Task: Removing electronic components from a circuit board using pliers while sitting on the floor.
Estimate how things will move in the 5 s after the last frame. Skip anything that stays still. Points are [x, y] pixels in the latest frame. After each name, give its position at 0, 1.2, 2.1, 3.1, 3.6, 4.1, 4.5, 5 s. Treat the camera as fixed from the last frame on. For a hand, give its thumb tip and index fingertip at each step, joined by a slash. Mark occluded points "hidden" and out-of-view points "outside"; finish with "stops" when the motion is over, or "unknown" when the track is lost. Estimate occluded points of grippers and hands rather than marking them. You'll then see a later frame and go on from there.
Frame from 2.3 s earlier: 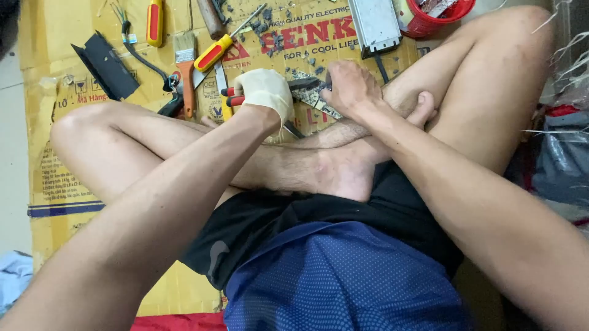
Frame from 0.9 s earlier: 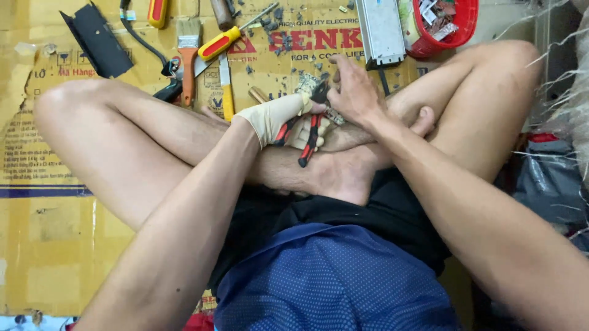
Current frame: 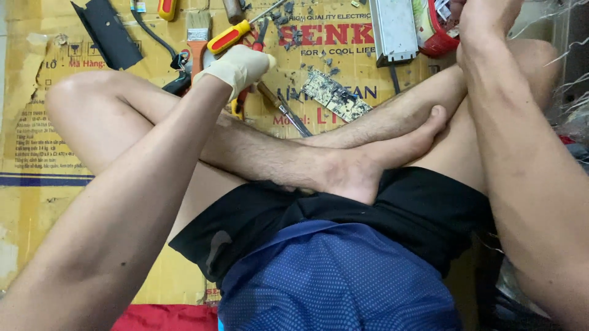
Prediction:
red and black pliers: [252, 60] [239, 70] stops
circuit board: [336, 96] [323, 99] [328, 101] [333, 96] [330, 93] [319, 106] [321, 107] [337, 100]
small screwdriver with a tan handle: [276, 102] [291, 107] hidden hidden hidden [299, 104] [313, 101] [310, 105]
left hand: [267, 63]/[262, 79] [286, 108]/[290, 97] [313, 111]/[310, 114] [332, 108]/[323, 104] [324, 100]/[325, 92] [296, 109]/[308, 102] [292, 105]/[291, 106] [326, 108]/[321, 109]
right hand: outside/[450, 1] [328, 102]/[335, 78] [333, 108]/[333, 81] [342, 103]/[344, 77] [338, 103]/[336, 79] [327, 108]/[328, 83] [330, 110]/[332, 83] [349, 102]/[345, 87]

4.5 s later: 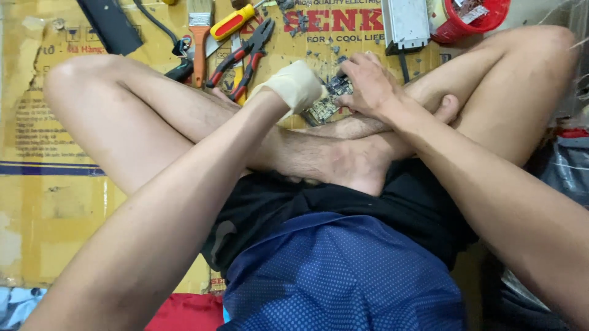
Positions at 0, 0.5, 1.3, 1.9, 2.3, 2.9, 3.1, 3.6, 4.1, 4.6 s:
circuit board: [331, 97] [346, 90] [329, 98] [333, 95] stops
small screwdriver with a tan handle: [323, 91] [320, 96] [314, 103] [319, 106] [322, 108] [321, 108] [321, 107] [319, 106] [319, 106] [324, 106]
left hand: [300, 95]/[299, 96] [336, 99]/[330, 99] [309, 105]/[314, 100] [310, 109]/[317, 102] [313, 106]/[317, 103] [310, 103]/[316, 101] [310, 104]/[316, 101] [309, 101]/[315, 99] [311, 105]/[316, 101] [319, 106]/[320, 97]
right hand: [340, 100]/[342, 71] [359, 92]/[355, 76] [338, 100]/[351, 69] stops

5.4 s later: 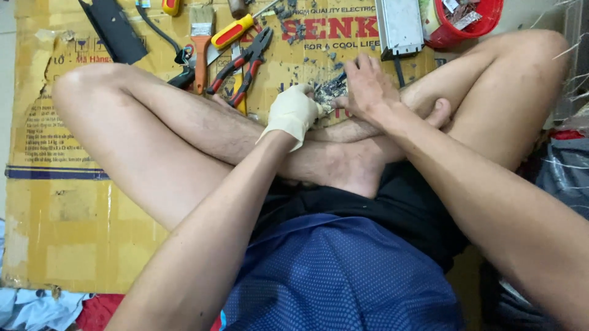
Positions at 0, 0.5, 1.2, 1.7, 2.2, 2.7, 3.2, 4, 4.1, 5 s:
red and black pliers: [246, 63] [246, 63] [246, 63] [246, 63] [246, 63] [246, 63] [246, 63] [266, 52] [279, 72] [244, 55]
circuit board: [331, 94] [328, 100] [340, 93] [332, 93] [328, 94] [321, 96] [320, 86] [330, 81] [330, 80] [324, 84]
small screwdriver with a tan handle: [320, 108] [311, 98] hidden hidden hidden [301, 75] [279, 88] [287, 85] stops
left hand: [311, 99]/[313, 96] [302, 108]/[311, 116] [321, 106]/[326, 105] [314, 101]/[318, 101] [320, 106]/[304, 104] [295, 75]/[304, 88] [274, 81]/[275, 84] [270, 58]/[250, 44] [281, 78]/[266, 70] [280, 86]/[272, 92]
right hand: [336, 101]/[348, 67] [336, 105]/[341, 73] [339, 104]/[346, 78] [339, 96]/[344, 68] [331, 99]/[340, 72] [331, 101]/[340, 70] [328, 96]/[349, 71] [341, 87]/[351, 69] [340, 85]/[353, 71] [332, 98]/[333, 83]

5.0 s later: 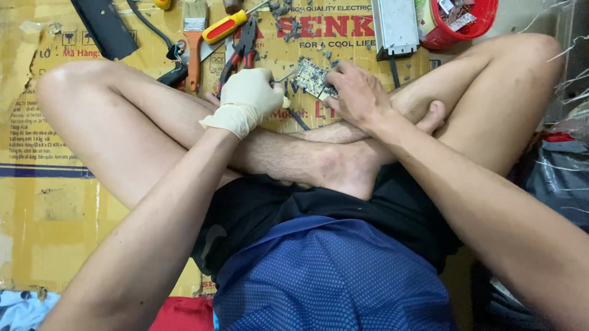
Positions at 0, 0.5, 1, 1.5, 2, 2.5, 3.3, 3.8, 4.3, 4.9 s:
red and black pliers: [242, 53] [242, 53] [242, 53] [241, 50] [276, 58] [302, 64] [323, 87] [327, 88] [330, 88] [264, 44]
circuit board: [320, 85] [319, 90] [321, 90] [334, 62] [341, 69] [339, 71] [345, 70] [345, 67] [343, 68] [330, 74]
small screwdriver with a tan handle: [279, 84] [286, 94] [290, 94] [271, 79] stops
left hand: [276, 86]/[268, 92] [286, 92]/[278, 99] [289, 96]/[278, 100] [265, 88]/[228, 57] [276, 67]/[269, 56] [289, 81]/[284, 71] [333, 84]/[332, 94] [333, 82]/[333, 90] [334, 82]/[337, 87] [255, 59]/[250, 52]
right hand: [328, 98]/[329, 84] [324, 80]/[331, 82] [329, 83]/[333, 84] [335, 87]/[354, 57] [340, 80]/[341, 77] [339, 80]/[341, 82] [342, 88]/[357, 75] [342, 86]/[347, 70] [343, 87]/[348, 71] [323, 94]/[346, 71]

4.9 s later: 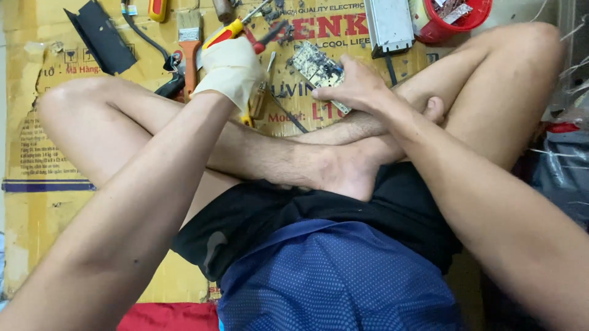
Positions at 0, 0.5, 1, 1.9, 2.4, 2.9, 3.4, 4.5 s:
red and black pliers: [255, 49] [235, 68] stops
circuit board: [324, 74] [318, 74] [312, 89] [315, 82] [314, 74] [318, 78] stops
small screwdriver with a tan handle: [264, 85] [262, 83] [297, 114] hidden hidden hidden hidden [320, 110]
left hand: [249, 63]/[245, 56] [254, 102]/[238, 80] [287, 98]/[277, 104] [324, 105]/[317, 107] [314, 96]/[320, 91] [317, 100]/[315, 99] [319, 97]/[322, 96] [312, 98]/[318, 81]
right hand: [318, 95]/[340, 71] [334, 93]/[341, 67] [327, 105]/[329, 76] [334, 99]/[337, 79] [336, 93]/[339, 77] [337, 92]/[341, 78] [342, 89]/[343, 78] [322, 102]/[344, 77]

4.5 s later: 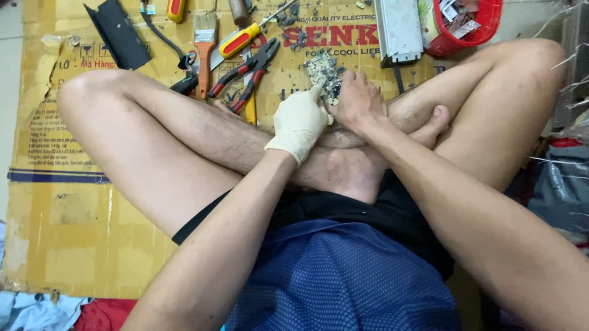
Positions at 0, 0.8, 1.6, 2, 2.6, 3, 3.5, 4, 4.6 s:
circuit board: [328, 81] [326, 81] [330, 72] [319, 88] [324, 92] [323, 93] [329, 95] [329, 82] [325, 87]
small screwdriver with a tan handle: [326, 115] [326, 107] [312, 94] [305, 87] [302, 103] [302, 103] [304, 106] [312, 113] [308, 113]
left hand: [319, 103]/[325, 87] [319, 97]/[329, 88] [329, 88]/[332, 97] [302, 87]/[306, 86] [299, 98]/[306, 89] [299, 105]/[300, 93] [299, 99]/[307, 92] [306, 105]/[315, 87] [302, 105]/[314, 87]
right hand: [327, 107]/[349, 84] [338, 106]/[349, 82] [345, 106]/[350, 82] [326, 114]/[339, 86] [328, 85]/[327, 76] [327, 77]/[327, 80] [336, 79]/[332, 75] [330, 84]/[341, 75] [330, 105]/[344, 81]

